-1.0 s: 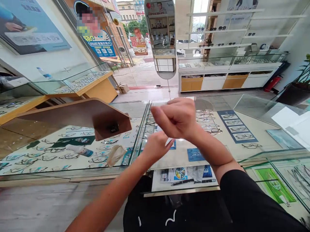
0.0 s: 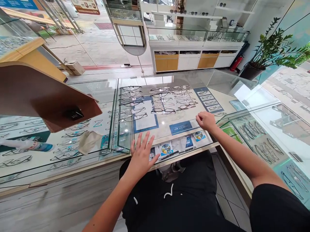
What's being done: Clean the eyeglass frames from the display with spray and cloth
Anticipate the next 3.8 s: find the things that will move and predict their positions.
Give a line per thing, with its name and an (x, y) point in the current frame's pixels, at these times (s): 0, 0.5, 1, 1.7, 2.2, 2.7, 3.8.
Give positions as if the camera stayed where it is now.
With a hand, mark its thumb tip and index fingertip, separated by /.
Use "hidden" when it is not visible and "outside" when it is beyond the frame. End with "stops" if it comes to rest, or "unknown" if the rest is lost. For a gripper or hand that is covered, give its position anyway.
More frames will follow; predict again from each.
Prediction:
thin metal eyeglasses: (180, 88) (180, 88) (180, 88) (180, 88) (180, 89) (181, 88) (183, 154)
left hand: (157, 152)/(155, 137) (157, 153)/(152, 137) (157, 154)/(152, 137) (155, 156)/(145, 139) (155, 166)/(146, 149) (155, 168)/(145, 152) (158, 169)/(148, 154)
right hand: (197, 117)/(200, 122) (196, 117)/(201, 122) (197, 117)/(201, 122) (199, 106)/(201, 111) (180, 92)/(181, 91) (181, 92)/(182, 91) (189, 151)/(190, 153)

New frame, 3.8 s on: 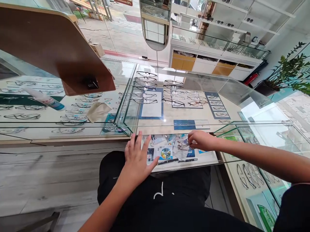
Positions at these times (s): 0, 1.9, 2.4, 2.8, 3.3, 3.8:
thin metal eyeglasses: (185, 146) (194, 94) stops
right hand: (190, 146)/(191, 148) (196, 98)/(194, 96) (195, 97)/(194, 98) unknown

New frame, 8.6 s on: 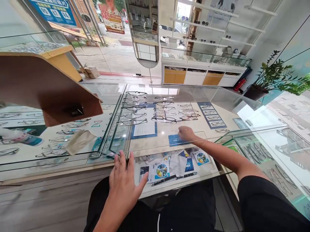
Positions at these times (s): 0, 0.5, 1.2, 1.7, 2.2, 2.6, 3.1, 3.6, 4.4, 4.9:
brown round eyeglasses: (189, 117) (189, 117) (189, 119) (189, 163) (193, 129) (191, 125) (192, 125) (194, 128) stops
left hand: (143, 171)/(131, 152) (144, 175)/(134, 157) (144, 176)/(135, 159) (145, 176)/(138, 161) (143, 178)/(139, 164) stops
right hand: (179, 135)/(180, 137) (193, 119)/(193, 118) (190, 123)/(192, 123) (194, 168)/(195, 165) (193, 131)/(194, 131) (194, 125)/(192, 126) (195, 126)/(193, 125) (197, 129)/(195, 128) (194, 127)/(192, 124) (195, 125)/(193, 124)

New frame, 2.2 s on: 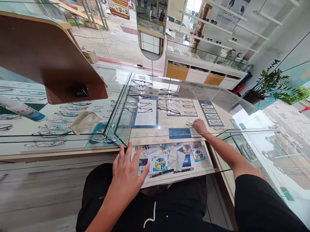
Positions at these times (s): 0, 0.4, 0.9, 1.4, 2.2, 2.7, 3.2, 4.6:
right hand: (192, 126)/(193, 126) (193, 121)/(191, 122) (194, 122)/(192, 121) (196, 125)/(194, 124) (193, 122)/(191, 120) (194, 121)/(192, 120) (193, 121)/(194, 121) (173, 114)/(173, 115)

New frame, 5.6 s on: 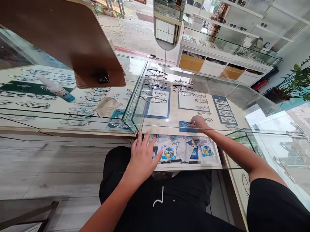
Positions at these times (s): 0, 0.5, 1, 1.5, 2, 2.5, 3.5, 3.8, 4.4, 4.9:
dark round eyeglasses: (188, 125) (190, 112) (186, 113) (186, 114) (186, 118) stops
black oval eyeglasses: (183, 86) (183, 86) (183, 86) (183, 86) (183, 86) (183, 86) (183, 86) (183, 86) (181, 89) (183, 93)
right hand: (191, 125)/(190, 126) (191, 112)/(191, 113) (188, 114)/(187, 115) (188, 115)/(186, 115) (189, 119)/(188, 119) (187, 118)/(187, 118) (178, 131)/(182, 135) (172, 135)/(180, 138) (183, 93)/(183, 93) (185, 96)/(185, 97)

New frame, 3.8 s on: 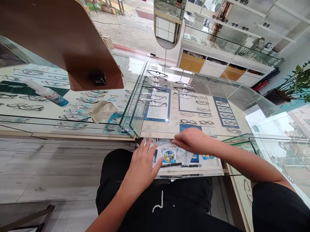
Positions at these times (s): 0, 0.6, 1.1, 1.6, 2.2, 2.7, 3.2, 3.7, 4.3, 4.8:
black oval eyeglasses: (184, 89) (182, 92) (184, 96) (179, 162) (186, 113) (186, 106) (186, 105) (186, 103) stops
left hand: (161, 157)/(157, 147) (160, 156)/(157, 147) (160, 156)/(157, 146) (160, 156)/(155, 144) (158, 154)/(146, 134) (156, 149)/(147, 130) (154, 152)/(146, 131) (155, 152)/(146, 131) unknown
right hand: (173, 142)/(180, 144) (184, 96)/(184, 96) (186, 99)/(186, 101) (188, 167)/(189, 167) (188, 117)/(186, 118) (188, 108)/(187, 109) (188, 108)/(186, 109) (186, 106)/(186, 107) (186, 103)/(186, 104) (180, 115)/(183, 120)

